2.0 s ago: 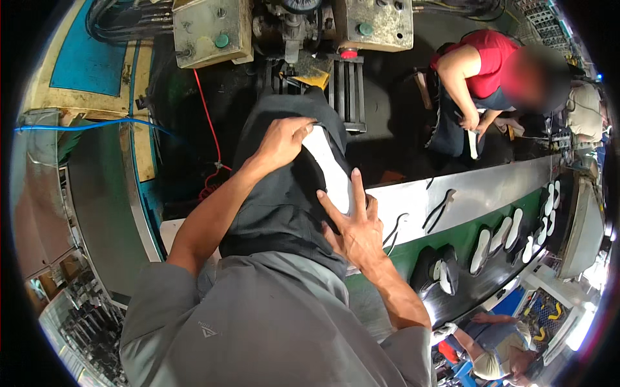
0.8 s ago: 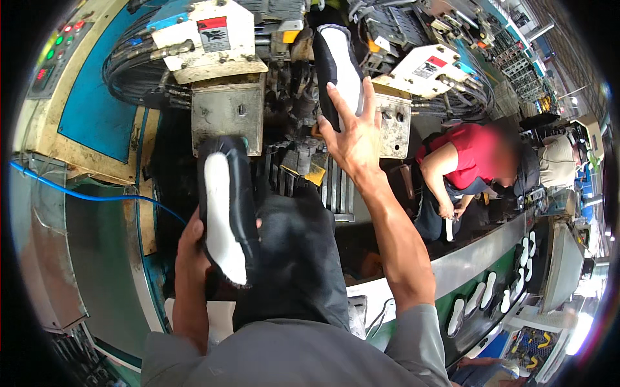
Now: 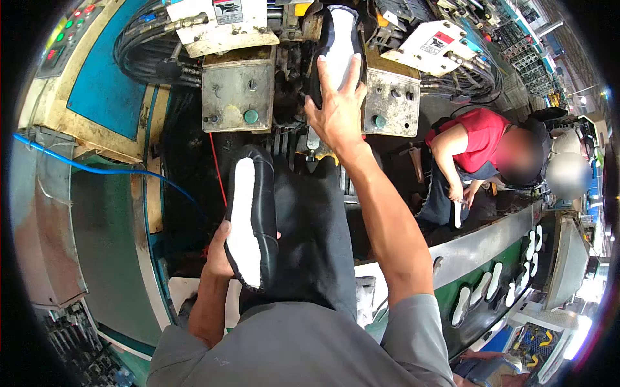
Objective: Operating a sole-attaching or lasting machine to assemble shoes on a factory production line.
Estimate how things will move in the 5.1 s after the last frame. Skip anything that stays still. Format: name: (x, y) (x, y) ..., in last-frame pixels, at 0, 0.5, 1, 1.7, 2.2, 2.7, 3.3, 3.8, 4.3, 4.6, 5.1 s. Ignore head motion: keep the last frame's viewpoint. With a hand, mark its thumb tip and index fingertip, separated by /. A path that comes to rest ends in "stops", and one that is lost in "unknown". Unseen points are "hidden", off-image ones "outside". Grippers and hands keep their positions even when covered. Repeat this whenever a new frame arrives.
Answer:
black shoe on a last with white insole: (339, 56) (336, 26) hidden hidden hidden hidden hidden hidden hidden hidden hidden
black shoe on a last with white insole: (250, 218) (281, 190) (297, 173) (304, 217) (266, 242) (110, 190) hidden hidden hidden hidden hidden
black shoe on a last with white insole: (427, 332) (427, 332) (427, 332) (427, 332) hidden hidden (391, 332) (399, 325) (400, 280) (352, 276) (346, 287)
left hand: (223, 222)/(260, 212) (263, 205)/(271, 182) (281, 184)/(277, 157) (292, 236)/(287, 193) (268, 262)/(246, 223) (128, 204)/(117, 193) (290, 205)/(292, 193) (349, 246)/(353, 233) (395, 274)/(392, 247) (333, 257)/(335, 241) (330, 240)/(337, 221)
right hand: (311, 103)/(322, 60) (307, 56)/(322, 21) (303, 59)/(316, 23) (321, 229)/(313, 226) (288, 226)/(290, 207) (339, 251)/(335, 242) (392, 346)/(402, 344) (407, 325)/(409, 326) (378, 280)/(395, 262) (370, 265)/(351, 266) (364, 247)/(364, 233)

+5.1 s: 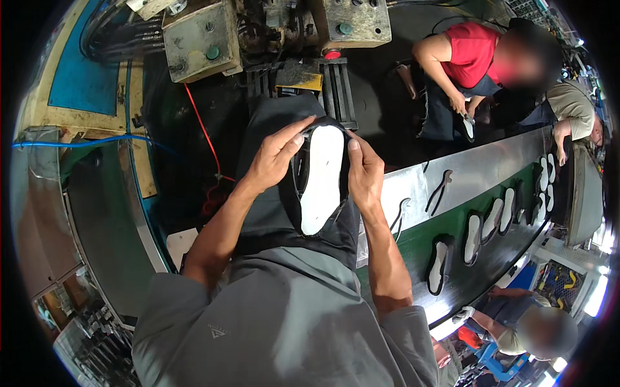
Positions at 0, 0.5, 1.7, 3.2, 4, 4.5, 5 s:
black shoe on a last with white insole: (321, 178) (318, 174) (326, 174) (329, 174) (347, 139) outside outside
left hand: (304, 137)/(311, 118) (311, 124)/(316, 116) (322, 140)/(326, 120) (318, 122)/(323, 118) (262, 56)/(263, 51) outside (152, 119)/(182, 93)
right hand: (348, 144)/(348, 132) (336, 125)/(339, 125) (326, 183)/(341, 161) (314, 223)/(307, 199) (332, 207)/(335, 173) (300, 33)/outside (263, 1)/outside

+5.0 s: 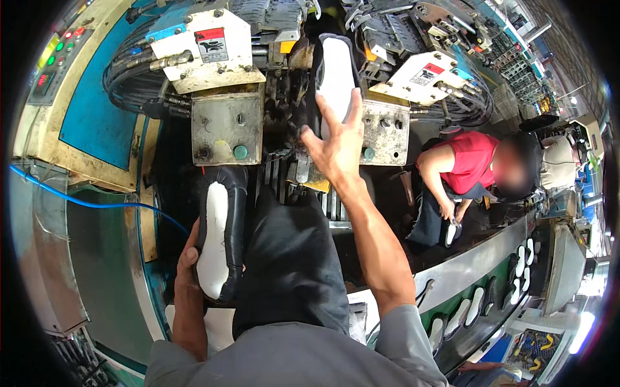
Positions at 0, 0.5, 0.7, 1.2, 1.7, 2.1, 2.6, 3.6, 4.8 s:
black shoe on a last with white insole: (335, 85) (327, 86) (324, 66) (323, 32) (324, 65) (227, 177) (170, 272) hidden hidden
black shoe on a last with white insole: (335, 85) (327, 87) (325, 67) (324, 33) (324, 65) stops
black shoe on a last with white insole: (404, 360) (404, 360) (404, 360) (404, 360) (404, 360) (404, 360) (398, 359) (389, 359) (358, 323)
left hand: (191, 249)/(213, 211) (226, 238)/(250, 218) (245, 236)/(265, 217) (269, 218)/(281, 203) (273, 215)/(277, 183) (299, 277)/(290, 228) (169, 264)/(152, 252) (314, 246)/(315, 236) (328, 253)/(344, 240)
right hand: (306, 132)/(320, 97) (295, 136)/(308, 96) (295, 107)/(308, 69) (298, 57)/(315, 37) (320, 111)/(326, 89) (329, 262)/(320, 244) (351, 283)/(345, 274) (371, 372)/(393, 369) (326, 308)/(347, 280)

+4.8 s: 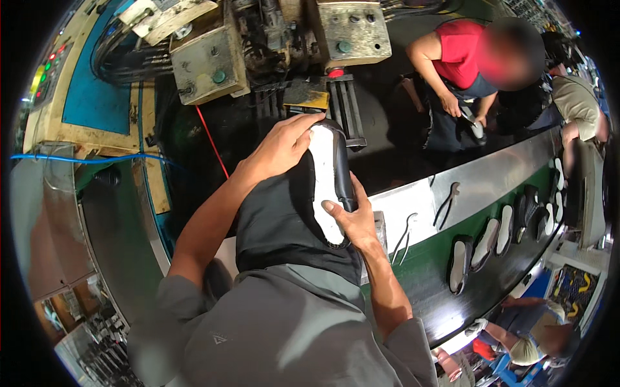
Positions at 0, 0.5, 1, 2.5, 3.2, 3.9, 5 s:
black shoe on a last with white insole: outside outside outside outside outside (203, 117) (241, 146)
black shoe on a last with white insole: (330, 184) (302, 161) (314, 169) (322, 154) outside outside (286, 16)
left hand: (309, 134)/(322, 116) (275, 185)/(287, 122) (309, 147)/(307, 131) (307, 123)/(306, 129) (221, 13)/(237, 4) (193, 139)/(207, 121) (237, 163)/(231, 150)
right hand: (323, 206)/(348, 176) (329, 200)/(360, 156) (315, 204)/(344, 166) (334, 220)/(323, 190) (320, 81)/(309, 36) (266, 34)/outside (286, 82)/(289, 69)

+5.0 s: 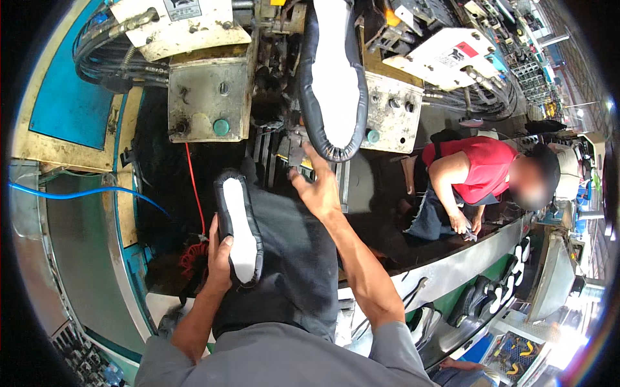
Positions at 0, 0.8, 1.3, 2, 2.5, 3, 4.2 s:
black shoe on a last with white insole: (238, 228) (244, 224) (248, 231) (276, 203) (285, 228) (233, 266) hidden
black shoe on a last with white insole: (332, 75) (338, 51) (335, 44) hidden hidden (349, 17) hidden
left hand: (230, 240)/(222, 214) (235, 235)/(226, 210) (235, 244)/(235, 212) (261, 223)/(258, 180) (272, 260)/(261, 204) (238, 294)/(206, 249) (315, 254)/(321, 245)
right hand: (304, 161)/(311, 143) (306, 115)/(312, 63) (304, 101)/(318, 53) (311, 18)/outside (304, 204)/(291, 190) (249, 256)/(253, 223) (364, 362)/(385, 358)

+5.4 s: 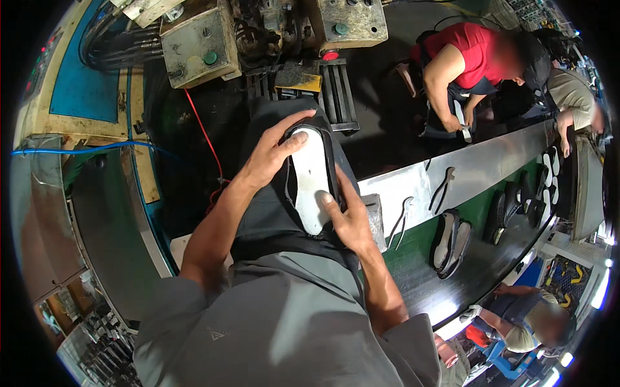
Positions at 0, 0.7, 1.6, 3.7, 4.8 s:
black shoe on a last with white insole: outside outside outside outside (180, 11)
black shoe on a last with white insole: (311, 178) (316, 180) (326, 178) (324, 166) outside
left hand: (305, 136)/(311, 114) (310, 143)/(319, 121) (325, 176)/(314, 147) (308, 126)/(312, 115) (147, 50)/(203, 37)
right hand: (324, 191)/(337, 166) (320, 168)/(334, 131) (334, 184)/(347, 166) (321, 227)/(311, 199) (274, 10)/outside

